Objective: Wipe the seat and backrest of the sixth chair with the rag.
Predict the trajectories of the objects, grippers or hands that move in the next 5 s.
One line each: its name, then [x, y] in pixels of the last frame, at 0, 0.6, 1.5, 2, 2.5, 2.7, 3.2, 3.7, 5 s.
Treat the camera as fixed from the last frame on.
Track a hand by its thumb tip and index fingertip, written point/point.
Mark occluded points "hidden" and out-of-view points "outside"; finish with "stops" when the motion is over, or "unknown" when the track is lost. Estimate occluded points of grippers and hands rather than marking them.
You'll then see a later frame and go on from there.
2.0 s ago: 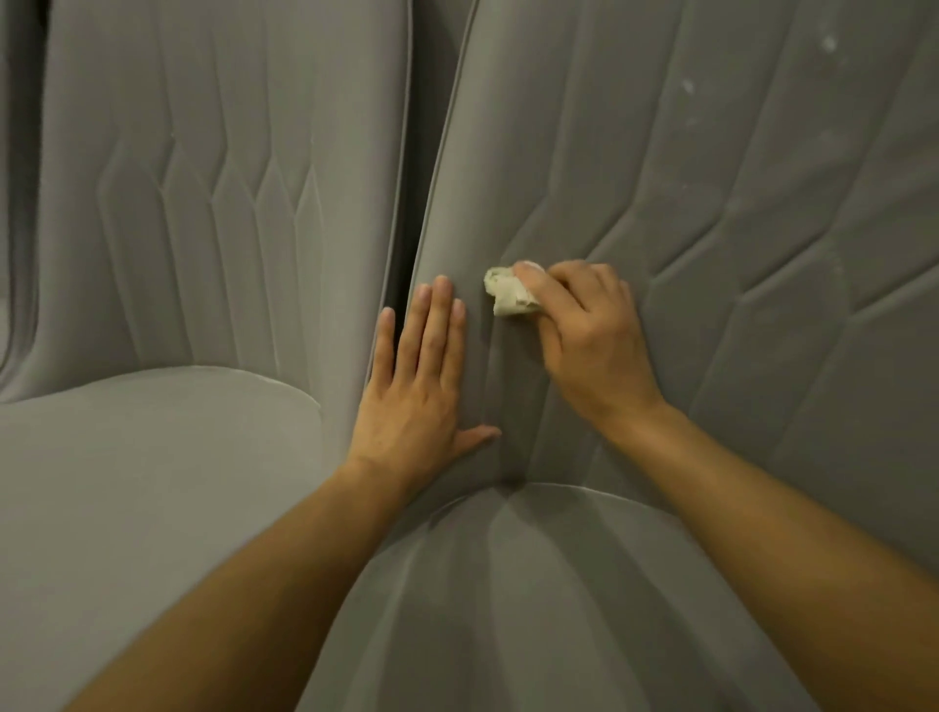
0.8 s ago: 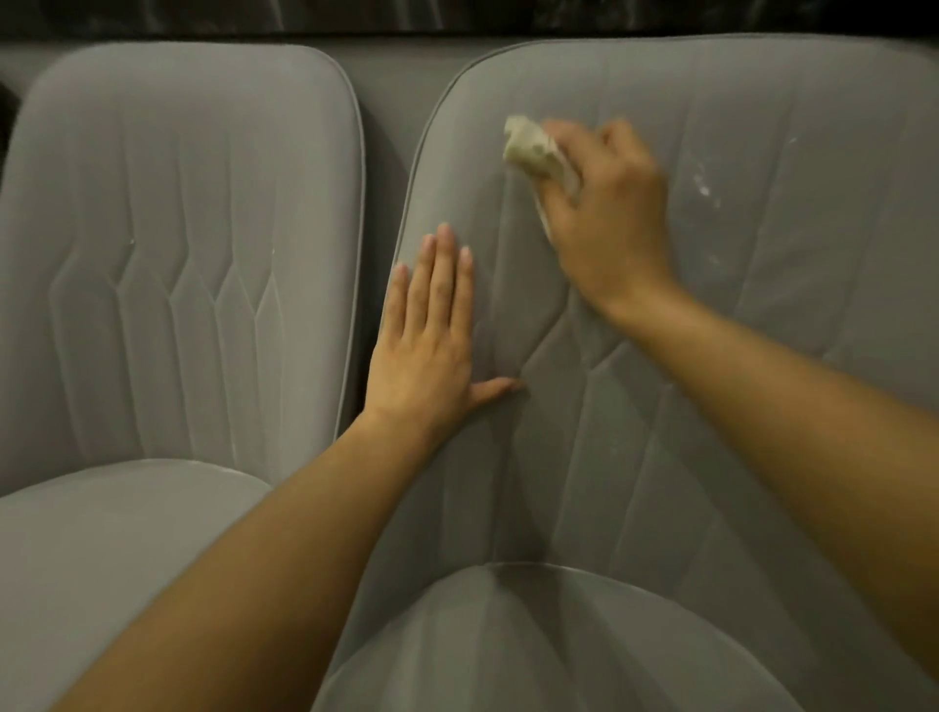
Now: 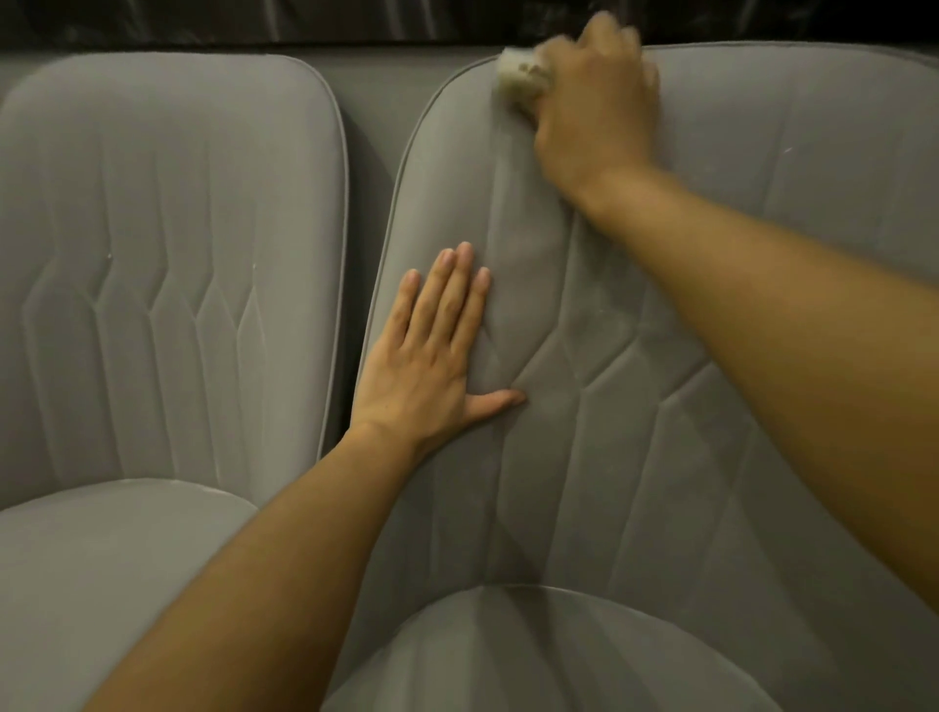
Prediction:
small off-white rag: [521, 78] [569, 93] [525, 365] [520, 392] [505, 461] [538, 360] [480, 528] [473, 539] [538, 532]
left hand: [518, 377]/[468, 261] [518, 377]/[470, 261] [497, 422]/[462, 312] [478, 451]/[444, 347] [469, 469]/[439, 366] [463, 485]/[435, 381] [442, 534]/[425, 427] [435, 557]/[418, 426] [490, 508]/[472, 380]
right hand: [546, 78]/[543, 36] [606, 103]/[602, 60] [544, 369]/[547, 343] [523, 398]/[540, 369] [511, 472]/[502, 448] [546, 376]/[543, 341] [500, 540]/[474, 511] [480, 550]/[467, 519] [550, 541]/[522, 530]

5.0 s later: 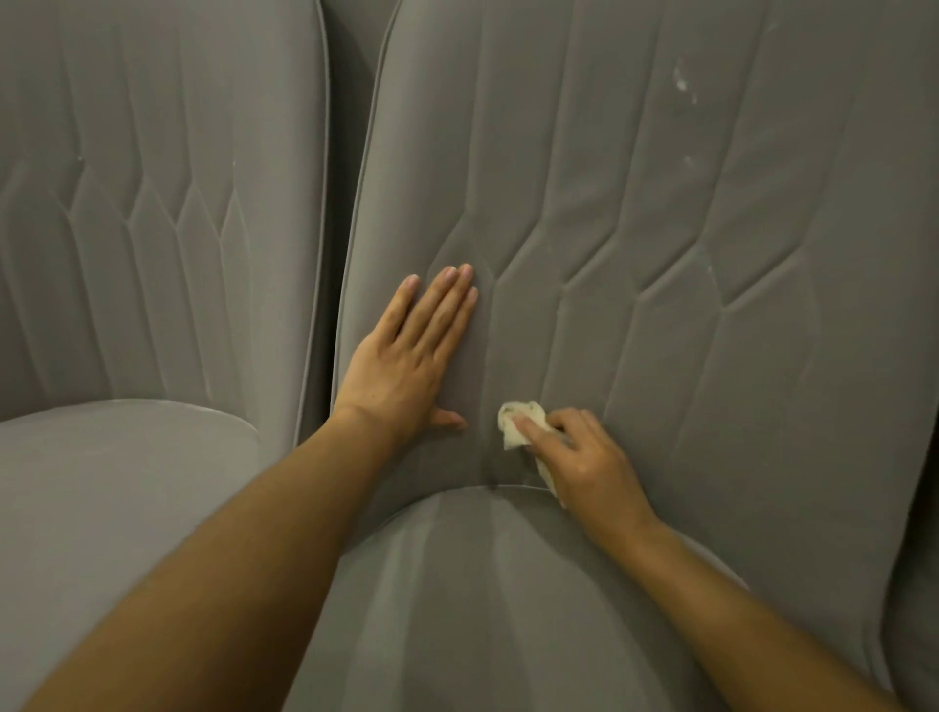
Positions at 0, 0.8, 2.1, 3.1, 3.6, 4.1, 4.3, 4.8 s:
small off-white rag: [521, 427] [593, 169] [597, 181] outside [665, 146] [605, 285] [660, 190] [616, 364]
left hand: [476, 408]/[458, 272] [525, 349]/[503, 183] [633, 246]/[574, 67] [633, 254]/[581, 66] [593, 313]/[567, 139] [596, 308]/[568, 141] [594, 319]/[570, 149] [553, 429]/[533, 279]
right hand: [532, 435]/[506, 425] [600, 193]/[604, 155] [611, 199]/[603, 161] outside [683, 164]/[677, 118] [625, 297]/[614, 266] [674, 217]/[672, 174] [621, 373]/[624, 340]

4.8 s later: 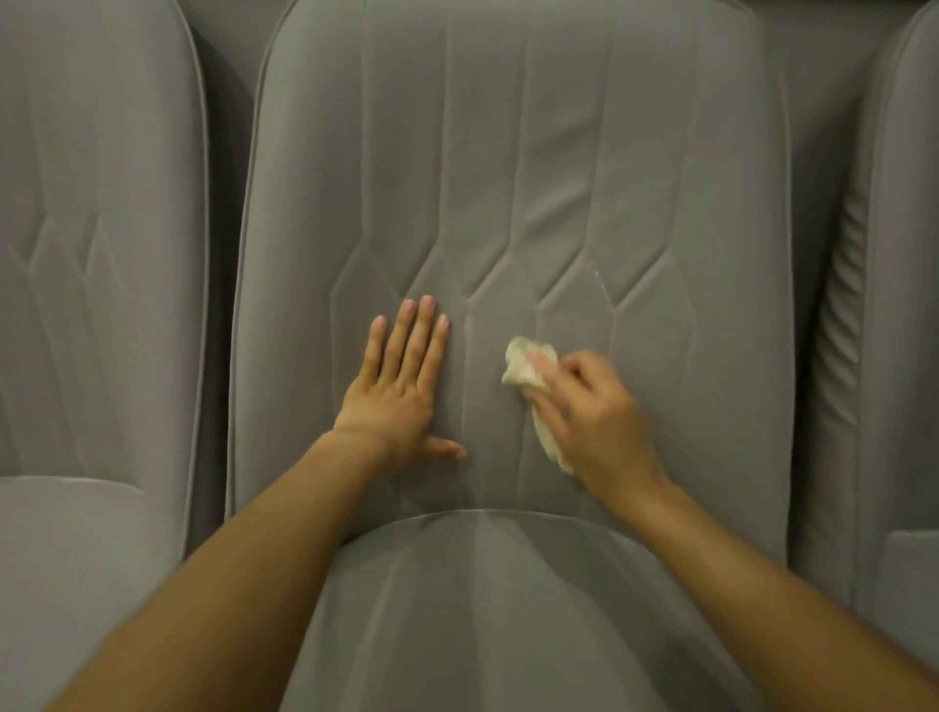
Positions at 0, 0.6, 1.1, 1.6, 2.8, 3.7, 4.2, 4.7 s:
small off-white rag: [528, 371] [500, 389] [467, 438] [530, 444] [615, 473] [736, 273] [724, 239] [682, 161]
left hand: [478, 446]/[439, 296] [435, 467]/[419, 351] [418, 507]/[416, 344] [488, 442]/[466, 306] [511, 444]/[509, 307] [561, 448]/[555, 311] [582, 409]/[573, 261] [591, 301]/[566, 117]
right hand: [533, 379]/[534, 349] [494, 357]/[504, 329] [459, 428]/[470, 408] [521, 442]/[534, 418] [615, 468]/[628, 458] [747, 289]/[755, 273] [731, 254]/[737, 229] [689, 171]/[692, 163]

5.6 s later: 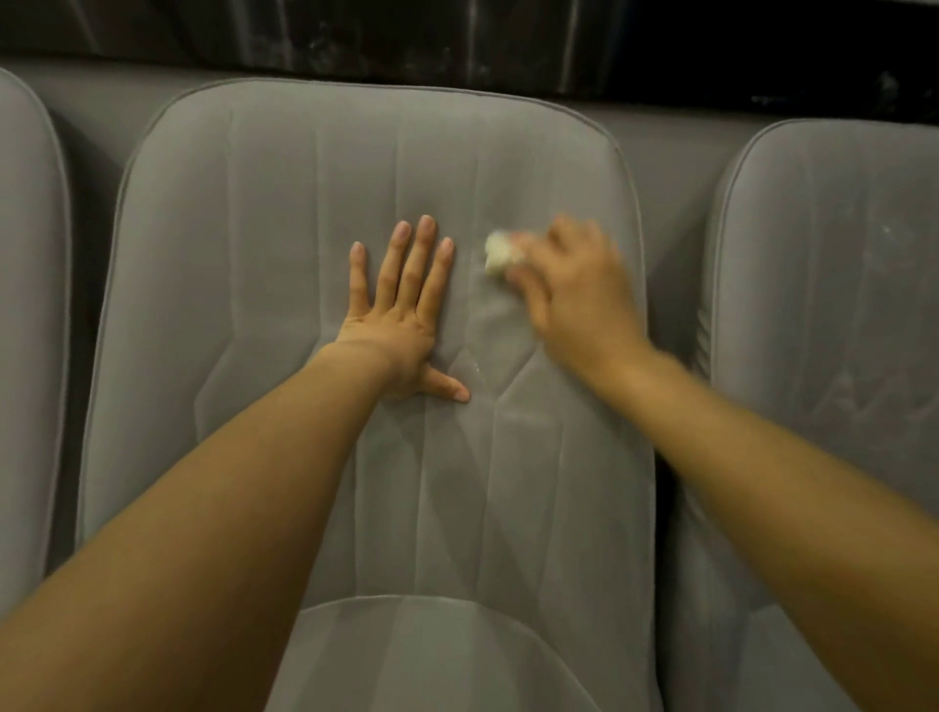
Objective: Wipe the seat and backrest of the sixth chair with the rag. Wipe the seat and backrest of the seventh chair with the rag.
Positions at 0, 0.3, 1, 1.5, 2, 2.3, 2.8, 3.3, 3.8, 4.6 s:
small off-white rag: [502, 254] [548, 272] [529, 612] outside outside outside outside outside outside outside
left hand: [485, 394]/[437, 229] [471, 447]/[431, 288] [414, 608]/[418, 476] outside/[503, 598] outside outside outside outside outside outside
right hand: [509, 258]/[516, 243] [554, 280]/[561, 263] [541, 639]/[544, 623] outside/[567, 710] outside outside outside outside outside outside

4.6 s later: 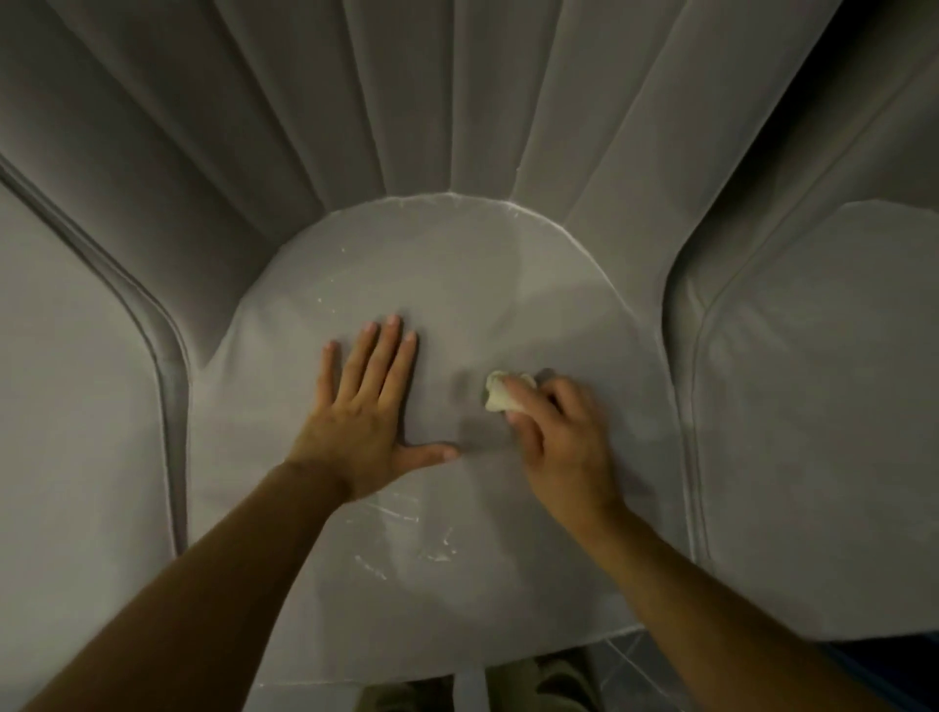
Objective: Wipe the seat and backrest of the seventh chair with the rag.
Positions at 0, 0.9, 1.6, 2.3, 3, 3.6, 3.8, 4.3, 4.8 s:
small off-white rag: [505, 391] [597, 404] [524, 221] [483, 199] [398, 207] [296, 254] [293, 348] [409, 320] [376, 297]
left hand: [460, 439]/[402, 339] [483, 432]/[419, 308] [438, 395]/[367, 294] [394, 378]/[308, 298] [338, 398]/[248, 324] [344, 399]/[247, 316] [336, 419]/[232, 324] [330, 426]/[224, 332] [347, 410]/[244, 320]
right hand: [511, 404]/[500, 375] [611, 414]/[607, 389] [527, 255]/[538, 237] [499, 226]/[506, 217] [412, 218]/[413, 192] [324, 277]/[319, 251] [312, 346]/[310, 336] [401, 257]/[405, 226] [393, 312]/[393, 282]

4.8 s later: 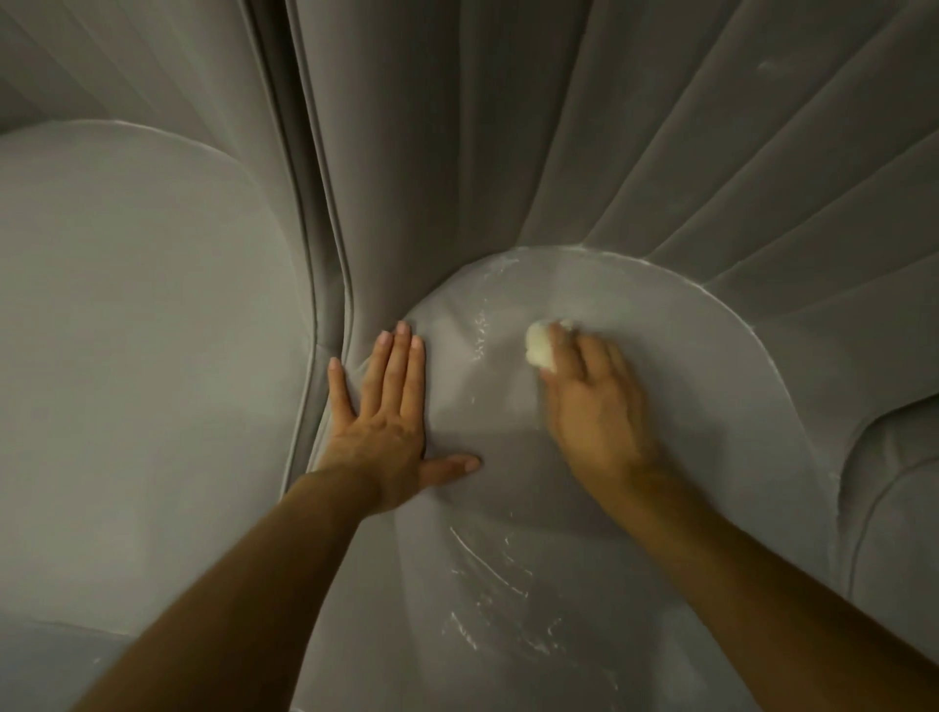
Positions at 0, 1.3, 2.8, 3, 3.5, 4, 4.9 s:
small off-white rag: [543, 345] [472, 343] [640, 437] [591, 463] [817, 513] [781, 552] [692, 467]
left hand: [492, 457]/[414, 332] [436, 477]/[363, 363] [521, 664]/[471, 452] [523, 642]/[480, 453] outside/[573, 511] outside/[604, 548] outside/[493, 498]
right hand: [552, 364]/[561, 334] [484, 356]/[468, 322] [642, 444]/[635, 406] [606, 481]/[597, 445] [805, 514]/[799, 476] [763, 554]/[761, 508] [674, 476]/[684, 457]

